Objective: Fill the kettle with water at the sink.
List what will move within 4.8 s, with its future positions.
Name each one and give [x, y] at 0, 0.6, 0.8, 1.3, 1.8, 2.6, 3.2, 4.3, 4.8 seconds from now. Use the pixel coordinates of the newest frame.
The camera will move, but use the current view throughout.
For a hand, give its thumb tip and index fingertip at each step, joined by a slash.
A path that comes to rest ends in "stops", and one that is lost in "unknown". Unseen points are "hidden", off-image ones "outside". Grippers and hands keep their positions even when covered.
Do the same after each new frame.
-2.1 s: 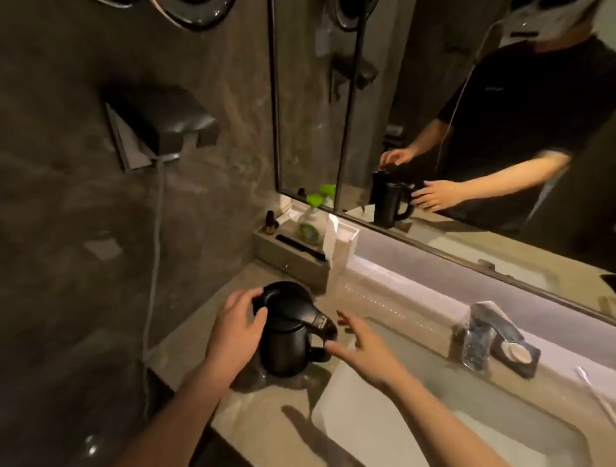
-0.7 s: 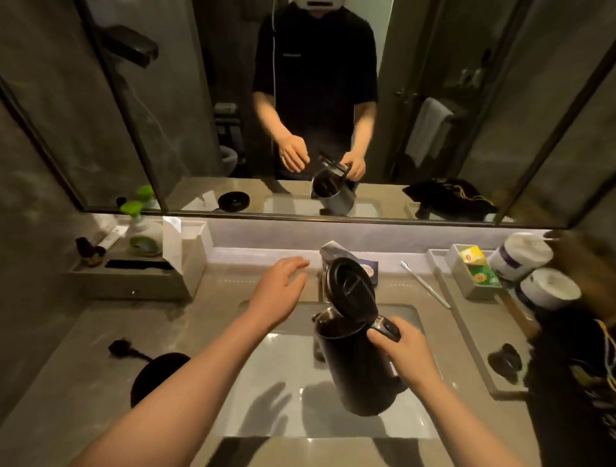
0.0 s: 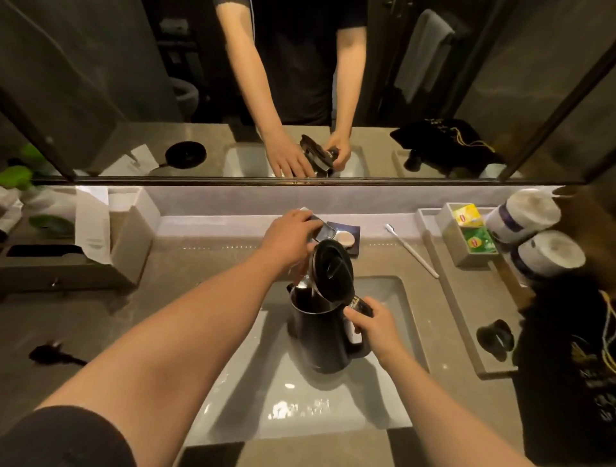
left hand: [317, 242]/[322, 220] [318, 230]/[313, 233] [314, 237]/[317, 231] [309, 244]/[313, 218] [311, 242]/[313, 217] [309, 246]/[313, 219] [299, 242]/[311, 217] [304, 244]/[313, 221] [304, 245]/[313, 221]

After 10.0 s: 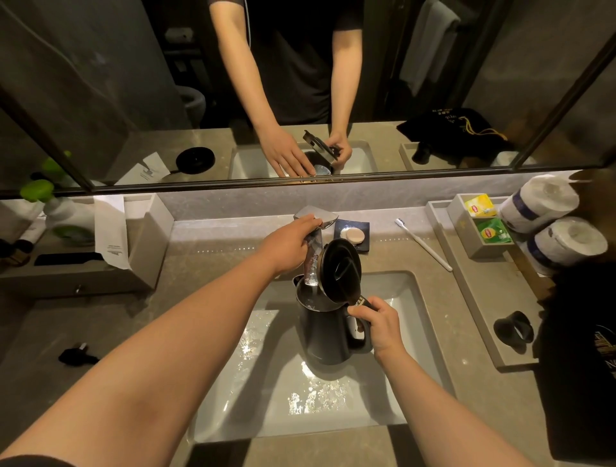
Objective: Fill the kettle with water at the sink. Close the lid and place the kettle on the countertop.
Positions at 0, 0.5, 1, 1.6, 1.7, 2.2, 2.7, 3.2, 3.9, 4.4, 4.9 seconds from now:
black electric kettle: [327, 317] [328, 318] [329, 317] [329, 318] [330, 319] [334, 322] [374, 334] [382, 338] [201, 343] [63, 405] [69, 399]
left hand: [306, 239]/[320, 217] [306, 240]/[321, 217] [307, 242]/[321, 218] [303, 242]/[326, 218] [302, 242]/[326, 219] [311, 237]/[325, 222] [347, 281]/[352, 265] [355, 301]/[351, 264] [143, 317]/[144, 297] outside [10, 406]/outside
right hand: [347, 311]/[361, 320] [348, 314]/[359, 319] [349, 313]/[361, 320] [350, 314]/[360, 318] [351, 314]/[361, 317] [354, 318]/[367, 324] [402, 335]/[411, 336] [430, 334]/[432, 328] [245, 323]/[257, 318] [110, 374]/[117, 359] [113, 371]/[119, 361]

